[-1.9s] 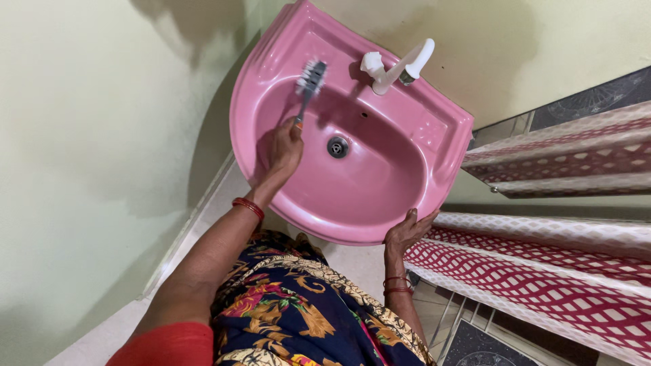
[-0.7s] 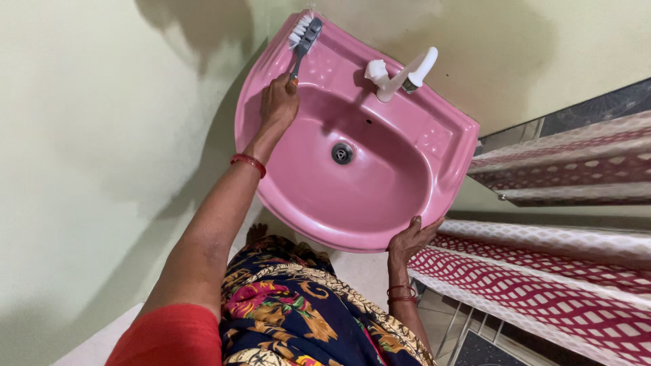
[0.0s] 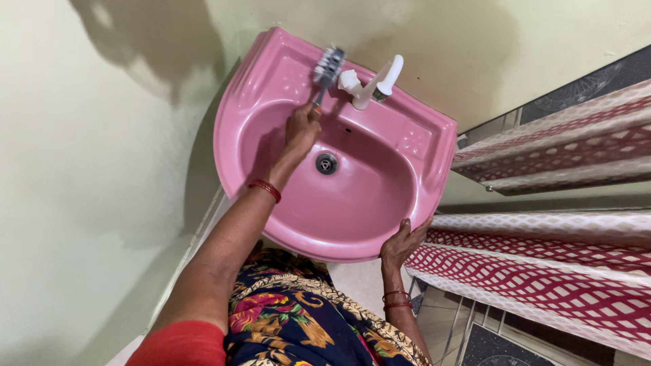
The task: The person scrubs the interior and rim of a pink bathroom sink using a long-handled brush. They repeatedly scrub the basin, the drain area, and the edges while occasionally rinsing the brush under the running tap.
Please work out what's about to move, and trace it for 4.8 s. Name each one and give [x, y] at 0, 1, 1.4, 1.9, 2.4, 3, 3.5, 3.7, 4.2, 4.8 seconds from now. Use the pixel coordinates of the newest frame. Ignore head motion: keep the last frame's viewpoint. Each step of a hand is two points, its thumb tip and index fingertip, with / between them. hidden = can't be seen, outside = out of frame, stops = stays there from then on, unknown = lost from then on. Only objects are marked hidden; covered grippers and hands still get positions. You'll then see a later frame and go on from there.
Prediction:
grey scrub brush with white bristles: [324, 82] [326, 92] [331, 112] [340, 126] [342, 129] [351, 142] [370, 149] [398, 161] [374, 144] [369, 147]
left hand: [313, 116]/[319, 113] [313, 130]/[318, 128] [320, 136]/[325, 141] [332, 154]/[335, 159] [330, 154]/[333, 160] [334, 147]/[344, 165] [338, 166]/[331, 167] [311, 174]/[303, 161] [309, 180]/[297, 161] [308, 181]/[297, 162]
right hand: [409, 220]/[432, 217] [407, 220]/[432, 218] [412, 221]/[434, 220] [412, 221]/[436, 222] [410, 222]/[435, 222] [366, 201]/[376, 192] [361, 186]/[358, 183] [396, 195]/[390, 195] [366, 178]/[363, 179] [366, 180]/[360, 188]

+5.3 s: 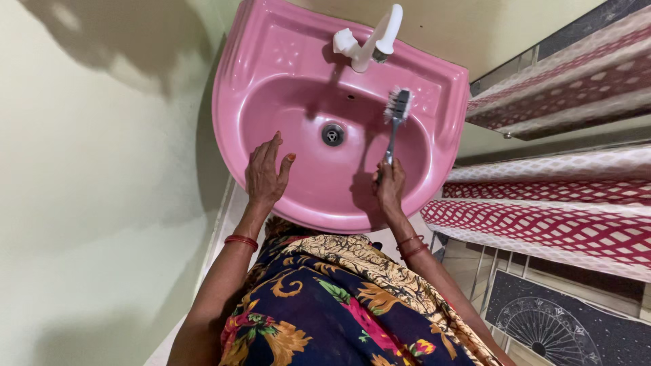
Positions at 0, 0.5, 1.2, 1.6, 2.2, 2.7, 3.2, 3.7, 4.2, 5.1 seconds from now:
grey scrub brush with white bristles: [395, 123] [345, 92] [305, 91] [338, 94] [353, 105] [323, 97] [368, 120] [336, 98] [359, 109] [400, 116]
left hand: [294, 155]/[278, 134] [305, 155]/[307, 147] [311, 154]/[321, 161] [320, 155]/[326, 167] [332, 166]/[336, 179] [314, 164]/[320, 170] [340, 172]/[338, 190] [324, 163]/[327, 180] [342, 169]/[346, 183] [305, 170]/[294, 163]
right hand: [385, 160]/[379, 166] [341, 135]/[333, 138] [308, 113]/[300, 116] [329, 119]/[323, 119] [345, 126]/[338, 130] [320, 119]/[311, 122] [355, 140]/[347, 139] [332, 123]/[322, 123] [355, 131]/[348, 133] [393, 136]/[385, 136]

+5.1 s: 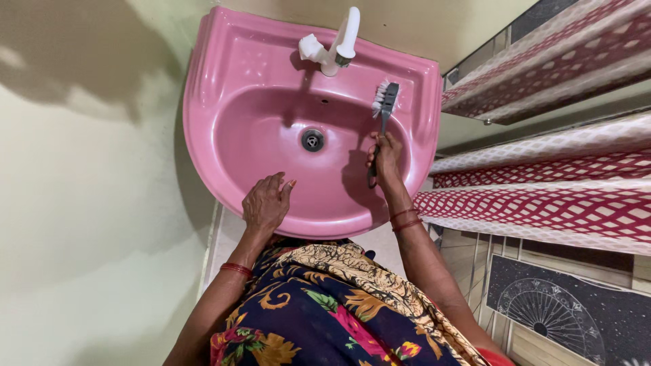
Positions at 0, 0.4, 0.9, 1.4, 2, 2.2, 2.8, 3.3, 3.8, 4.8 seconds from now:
grey scrub brush with white bristles: [384, 116] [385, 100] [378, 115] [384, 98] [403, 110] [401, 119] [402, 101] [401, 101] [394, 106] [432, 132]
left hand: [292, 182]/[282, 176] [297, 183]/[288, 177] [363, 158]/[367, 164] [377, 127]/[377, 120] [383, 136]/[386, 139] [385, 146]/[387, 149] [388, 128]/[389, 131] [385, 128]/[385, 128] [379, 132]/[380, 129] [325, 179]/[322, 166]
right hand: [379, 136]/[372, 137] [380, 118]/[373, 119] [384, 133]/[380, 134] [387, 182]/[391, 177] [396, 176]/[396, 169] [396, 177]/[397, 170] [392, 178]/[393, 172] [390, 178]/[390, 171] [388, 179]/[388, 171] [426, 166]/[414, 170]

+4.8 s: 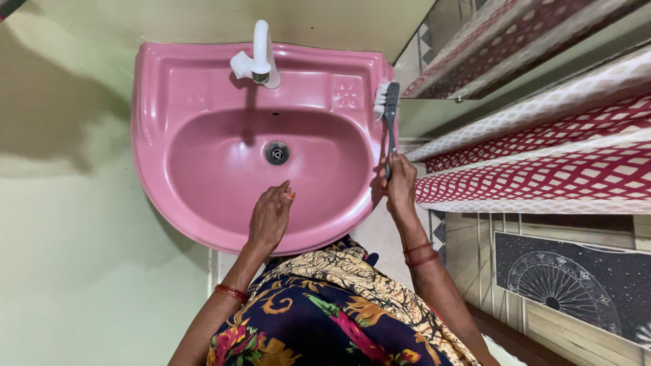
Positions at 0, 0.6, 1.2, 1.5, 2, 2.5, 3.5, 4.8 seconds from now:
grey scrub brush with white bristles: [391, 119] [391, 146] [391, 110] [389, 147] [387, 95] [398, 97] [409, 93] [398, 186]
left hand: [292, 192]/[289, 178] [288, 199]/[286, 186] [287, 200]/[284, 187] [287, 202]/[286, 190] [287, 198]/[284, 189] [288, 199]/[286, 190] [286, 198]/[284, 190] [318, 245]/[320, 234]
right hand: [393, 154]/[382, 160] [397, 182]/[387, 190] [396, 147]/[384, 156] [393, 182]/[383, 191] [395, 128]/[385, 139] [412, 126]/[399, 136] [426, 121]/[414, 133] [404, 213]/[395, 222]

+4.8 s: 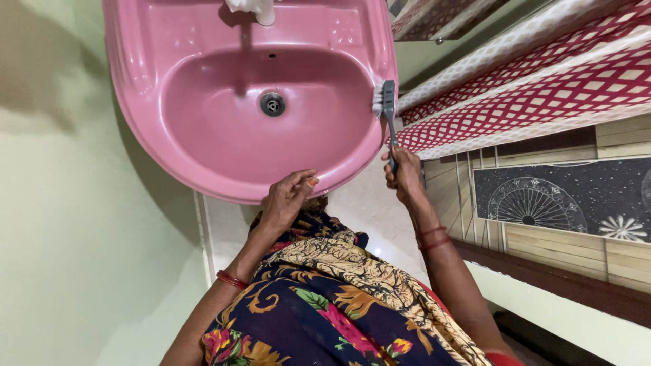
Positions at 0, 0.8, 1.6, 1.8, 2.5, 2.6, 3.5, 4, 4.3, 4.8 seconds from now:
grey scrub brush with white bristles: [390, 119] [347, 136] [323, 162] [358, 151] [334, 178] [322, 184] [186, 223] [205, 223] [151, 189] [157, 199]
left hand: [314, 181]/[313, 173] [344, 171]/[343, 162] [312, 197]/[308, 179] [341, 180]/[341, 164] [320, 207]/[320, 189] [303, 216]/[306, 199] [195, 261]/[185, 242] [211, 266]/[200, 248] [173, 226]/[158, 212] [177, 237]/[158, 217]
right hand: [397, 147]/[387, 158] [362, 176]/[355, 178] [370, 182]/[364, 178] [371, 176]/[365, 171] [381, 150]/[377, 143] [376, 135]/[373, 128] [329, 128]/[328, 121] [332, 130]/[330, 125] stops

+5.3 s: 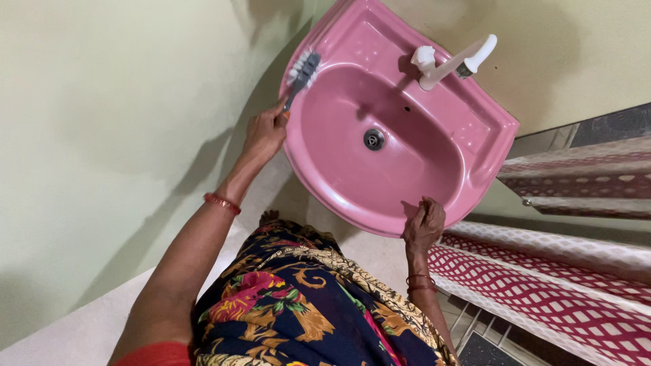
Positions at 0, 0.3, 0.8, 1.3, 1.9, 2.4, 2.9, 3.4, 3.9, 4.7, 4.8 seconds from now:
grey scrub brush with white bristles: [296, 86] [298, 137] [311, 76] [342, 22] [333, 60] [331, 130] [322, 127] [329, 141] stops
left hand: [281, 117]/[284, 96] [279, 170]/[284, 142] [295, 114]/[296, 87] [332, 50]/[331, 30] [315, 96]/[319, 68] [323, 141]/[327, 128] [313, 149]/[307, 135] [315, 165]/[308, 147] stops
right hand: [424, 203]/[423, 200] [424, 203]/[423, 201] [422, 205]/[422, 202] [424, 206]/[422, 204] [427, 206]/[425, 201] [429, 203]/[428, 199] [455, 231]/[447, 202] outside outside outside outside/[509, 338]

